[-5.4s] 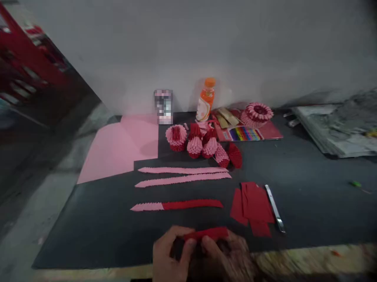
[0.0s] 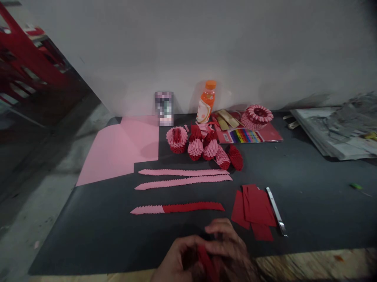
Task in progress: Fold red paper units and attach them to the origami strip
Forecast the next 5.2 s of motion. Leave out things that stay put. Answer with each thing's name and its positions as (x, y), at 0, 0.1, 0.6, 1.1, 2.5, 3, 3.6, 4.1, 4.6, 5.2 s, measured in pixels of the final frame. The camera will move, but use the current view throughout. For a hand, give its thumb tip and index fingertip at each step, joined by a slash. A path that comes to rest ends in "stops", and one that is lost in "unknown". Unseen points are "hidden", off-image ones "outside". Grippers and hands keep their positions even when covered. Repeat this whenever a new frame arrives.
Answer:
red paper piece: (205, 259) (200, 242) (199, 235) (195, 235) (195, 236) (199, 232) (196, 235) (197, 239) (199, 241) (202, 239)
right hand: (217, 266)/(206, 247) (219, 257)/(211, 231) (203, 234)/(208, 243) (206, 236)/(204, 235) (209, 240)/(204, 233) (212, 232)/(208, 236) (219, 258)/(204, 247) (206, 242)/(204, 243) (208, 236)/(201, 246) (222, 235)/(207, 242)

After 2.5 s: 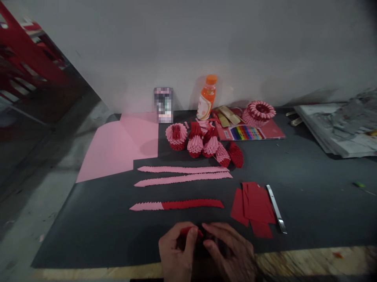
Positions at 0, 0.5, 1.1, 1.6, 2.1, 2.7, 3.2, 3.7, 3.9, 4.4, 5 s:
red paper piece: (193, 233) (197, 229) (194, 232) (195, 235) (197, 238) (200, 236) (198, 236) (197, 238) (201, 240) (199, 235) (198, 239)
right hand: (207, 236)/(202, 230) (211, 229)/(207, 233) (217, 255)/(202, 244) (204, 238)/(202, 240) (206, 233)/(199, 243) (220, 232)/(205, 239) (217, 252)/(208, 261) (204, 241)/(196, 238) (205, 239)/(197, 233) (204, 235)/(200, 239) (205, 255)/(206, 261)

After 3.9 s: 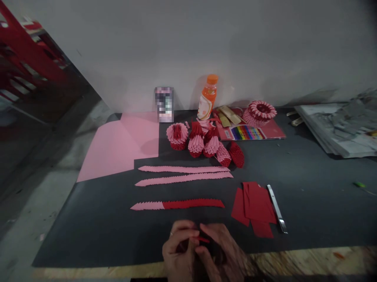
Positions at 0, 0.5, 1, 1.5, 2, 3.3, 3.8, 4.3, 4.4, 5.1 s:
red paper piece: (202, 239) (199, 234) (198, 238) (203, 235) (204, 237) (251, 230) (233, 228) (219, 226) (214, 226) (213, 225)
pink and red origami strip: (178, 204) (178, 204) (178, 204) (178, 204) (178, 204) (179, 205) (172, 212) (168, 219) stops
left hand: (197, 234)/(199, 237) (198, 234)/(200, 235) (207, 257)/(201, 239) (204, 236)/(201, 234) (203, 237)/(204, 239) (210, 204)/(218, 197) (206, 221)/(215, 215) (203, 225)/(210, 224) stops
right hand: (206, 238)/(198, 232) (205, 234)/(201, 238) (206, 254)/(207, 260) (214, 242)/(204, 246) (207, 239)/(204, 237) (254, 228)/(247, 232) unknown

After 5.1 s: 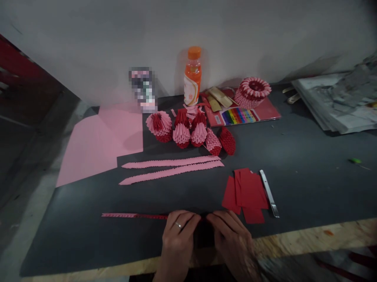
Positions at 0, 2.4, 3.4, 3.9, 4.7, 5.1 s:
red paper piece: (204, 217) (205, 230) hidden hidden hidden hidden
pink and red origami strip: (154, 217) (152, 229) (159, 200) (163, 193) stops
red paper piece: hidden hidden (250, 198) (250, 199) (192, 231) (196, 225)
left hand: (191, 219)/(202, 218) (193, 227)/(202, 219) (193, 213)/(193, 193) (196, 204)/(191, 184) (181, 237)/(187, 236) (182, 231)/(181, 230)
right hand: (220, 220)/(204, 218) (207, 226)/(202, 227) (254, 205)/(247, 191) (259, 202)/(253, 193) (212, 231)/(205, 236) (202, 229)/(204, 227)

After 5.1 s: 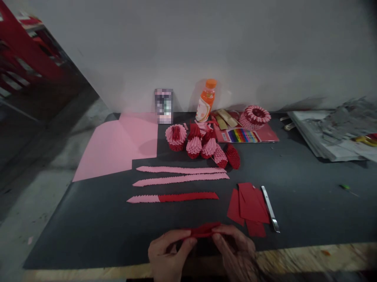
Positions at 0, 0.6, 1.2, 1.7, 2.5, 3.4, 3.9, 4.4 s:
red paper piece: (204, 230) (205, 230) (202, 226) (169, 223) (202, 234) (198, 235) (198, 234) (198, 238)
left hand: (192, 235)/(190, 235) (194, 227)/(194, 235) (187, 227)/(189, 242) (163, 226)/(161, 241) (191, 262)/(189, 224) (192, 229)/(192, 235) (192, 230)/(186, 215) (196, 233)/(192, 247)
right hand: (211, 234)/(212, 232) (213, 230)/(216, 222) (206, 234)/(214, 210) (235, 218)/(245, 206) (204, 235)/(200, 242) (194, 243)/(194, 255) (193, 237)/(191, 246) unknown

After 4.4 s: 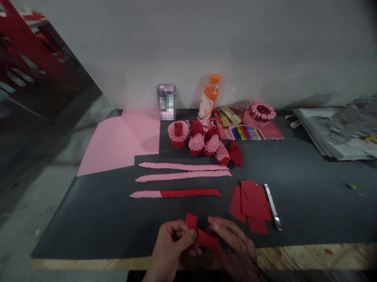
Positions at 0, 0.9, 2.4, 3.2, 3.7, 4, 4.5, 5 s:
red paper piece: (199, 233) (201, 226) (200, 246) (193, 225) (193, 227) (194, 228) (192, 233) (190, 229)
left hand: (197, 228)/(193, 242) (201, 228)/(197, 245) (197, 240)/(200, 236) (199, 224)/(201, 229) (196, 224)/(201, 236) stops

